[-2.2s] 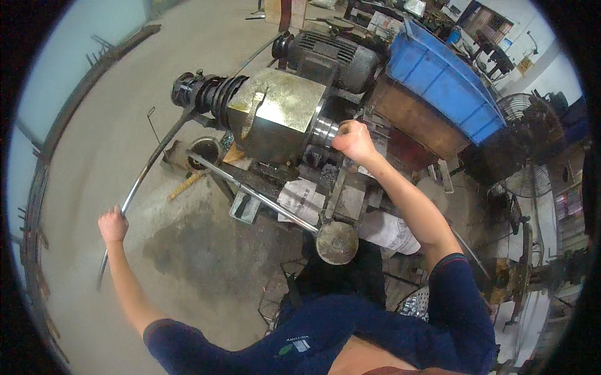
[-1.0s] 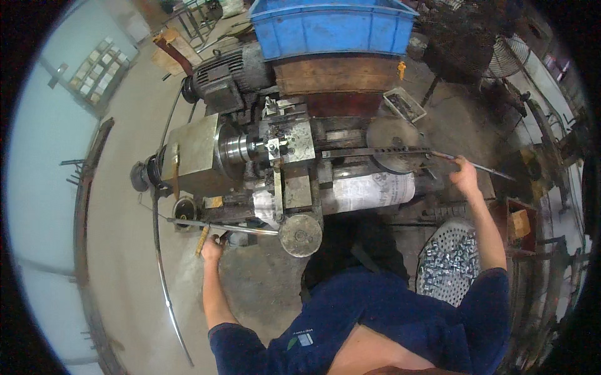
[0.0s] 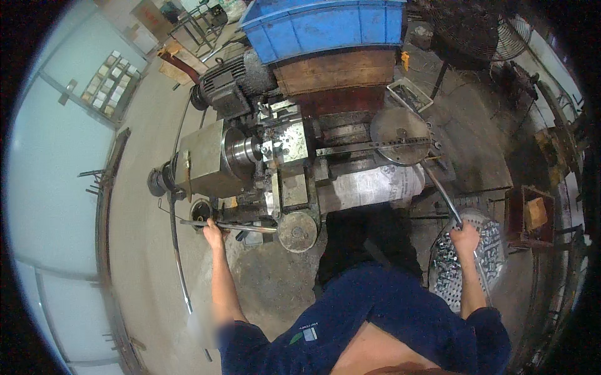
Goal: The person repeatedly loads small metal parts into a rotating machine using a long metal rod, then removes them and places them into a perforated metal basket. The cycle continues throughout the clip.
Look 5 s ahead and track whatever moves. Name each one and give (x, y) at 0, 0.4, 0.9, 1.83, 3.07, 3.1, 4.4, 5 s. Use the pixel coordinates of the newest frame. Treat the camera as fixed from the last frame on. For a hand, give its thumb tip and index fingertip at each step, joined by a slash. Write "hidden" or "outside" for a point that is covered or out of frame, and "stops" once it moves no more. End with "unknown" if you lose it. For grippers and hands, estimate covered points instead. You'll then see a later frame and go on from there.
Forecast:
long curved steel clamping lever: (177, 255) (177, 255) (177, 255) (177, 255) (174, 249) (174, 248) (187, 239) (180, 234)
steel feed lever on large disc: (460, 225) (456, 222) (480, 152) (486, 166) stops
small shiny metal part: (254, 150) (254, 150) (254, 150) (254, 150) (257, 148) (257, 147) (278, 28) hidden
left hand: (208, 216)/(217, 224) (208, 217)/(217, 228) (209, 217)/(220, 225) (256, 234)/(250, 236) (178, 279)/(176, 282) (176, 279)/(175, 282) (198, 257)/(199, 256) (189, 255)/(189, 254)
right hand: (456, 231)/(463, 227) (454, 231)/(462, 226) (479, 157)/(484, 145) (431, 210)/(431, 199) (265, 157)/(264, 152) (265, 157)/(264, 152) (287, 57)/(278, 41) (438, 117)/(438, 104)

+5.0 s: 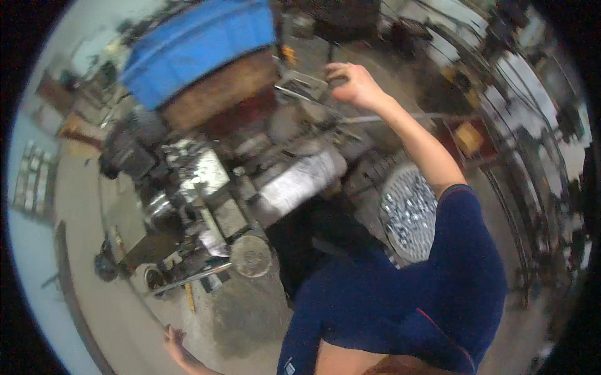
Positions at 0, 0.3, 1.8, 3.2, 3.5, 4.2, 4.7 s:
long curved steel clamping lever: (150, 311) (147, 310) (153, 311) (167, 319) (153, 337) stops
small shiny metal part: hidden hidden (392, 195) (171, 198) (172, 191) (172, 199) (172, 199)
left hand: (169, 328)/(168, 326) (167, 324)/(167, 321) (171, 326)/(170, 324) (206, 350)/(206, 354) (171, 366)/(170, 366) (186, 322)/(180, 323) (203, 292)/(195, 291)
right hand: (335, 91)/(331, 79) (403, 184)/(400, 177) (394, 203)/(398, 201) (178, 202)/(180, 192) (177, 197)/(179, 188) (295, 137)/(290, 131) (383, 130)/(380, 116)

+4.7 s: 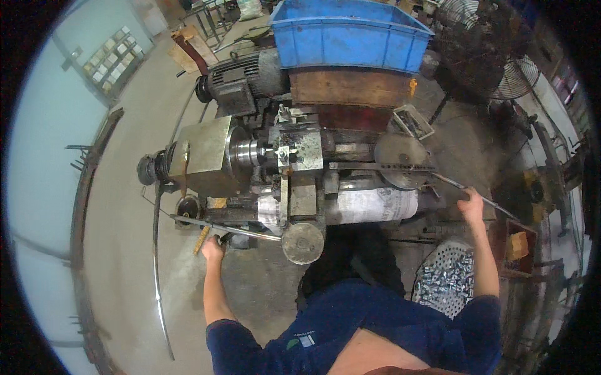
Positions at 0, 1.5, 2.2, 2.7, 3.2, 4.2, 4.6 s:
long curved steel clamping lever: (155, 251) (155, 251) (155, 251) (155, 251) (155, 251) (179, 251) (176, 249)
steel feed lever on large disc: (485, 200) (454, 241) (481, 190) stops
small shiny metal part: (264, 151) (264, 151) (264, 151) (264, 151) (264, 151) (263, 150) (297, 69)
left hand: (223, 243)/(217, 238) (199, 213)/(207, 222) (215, 235)/(215, 236) (245, 242)/(236, 242) (231, 255)/(228, 251) (195, 280)/(190, 286) (189, 262)/(188, 259)
right hand: (462, 202)/(465, 189) (447, 248)/(457, 232) (438, 225)/(448, 208) (426, 226)/(428, 216) (362, 170)/(354, 155) (274, 164)/(274, 156) (312, 91)/(312, 80)

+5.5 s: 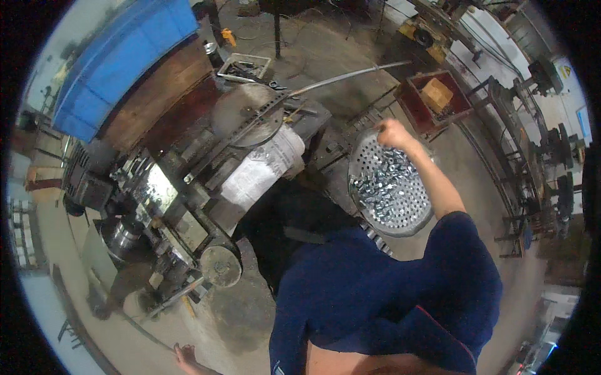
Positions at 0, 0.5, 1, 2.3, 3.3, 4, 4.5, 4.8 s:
long curved steel clamping lever: (150, 336) (151, 337) (152, 339) (166, 356) (162, 372) (159, 359) stops
small shiny metal part: hidden hidden (356, 175) (135, 222) stops
left hand: (176, 347)/(177, 343) (175, 349)/(177, 345) (175, 348)/(178, 345) (221, 360)/(222, 366) outside (185, 300)/(184, 301) (206, 316)/(206, 316) (168, 312)/(160, 307)
right hand: (377, 136)/(373, 127) (362, 190)/(356, 182) (357, 182)/(358, 175) (145, 222)/(143, 218) (143, 219)/(138, 211) (319, 93)/(308, 84) (314, 59)/(277, 50) (278, 96)/(214, 103)

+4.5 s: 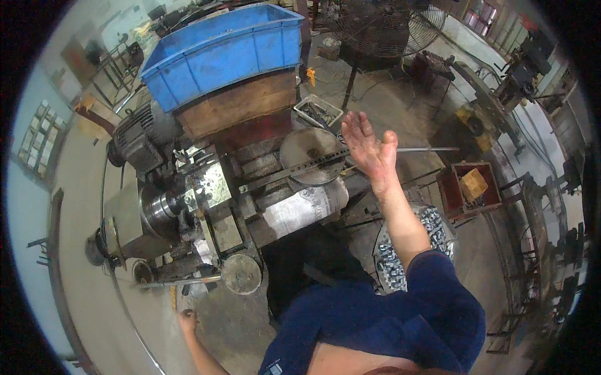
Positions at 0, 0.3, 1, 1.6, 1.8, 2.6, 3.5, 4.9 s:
steel feed lever on large disc: (413, 149) (413, 149) (413, 149) (413, 149) (403, 149) (391, 212) (405, 147) (405, 147)
left hand: (192, 313)/(192, 313) (170, 291)/(164, 284) (264, 236)/(260, 226) (177, 297)/(174, 291) (172, 302)/(172, 300) (160, 279)/(165, 279) (163, 292)/(169, 291) (139, 339)/(132, 337)
right hand: (388, 133)/(362, 115) (361, 157)/(310, 141) (319, 180)/(265, 172) (369, 168)/(368, 148) (395, 162)/(393, 143) (388, 219)/(393, 211) (374, 178)/(378, 158) (218, 184)/(205, 175)

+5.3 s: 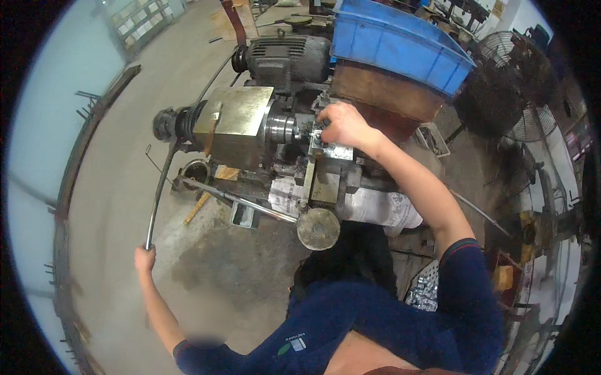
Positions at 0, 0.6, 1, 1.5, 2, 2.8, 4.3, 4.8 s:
long curved steel clamping lever: (155, 204) (149, 205) (177, 216) (180, 203) (180, 201) (162, 178) (180, 209) (181, 205)
small shiny metal part: (298, 130) (297, 129) (295, 131) (325, 106) hidden hidden hidden hidden
small shiny metal part: hidden hidden hidden hidden hidden hidden (419, 212) (304, 131)
left hand: (154, 247)/(151, 248) (139, 245)/(139, 241) (184, 258)/(178, 261) (190, 233)/(190, 233) (190, 230)/(189, 229) (175, 221)/(174, 221) (188, 228)/(188, 227) (192, 251)/(187, 254)
right hand: (329, 134)/(324, 124) (302, 144)/(303, 137) (300, 146)/(302, 137) (328, 137)/(325, 126) (411, 62)/(410, 44) (468, 274)/(471, 268) (421, 220)/(416, 207) (310, 148)/(305, 140)

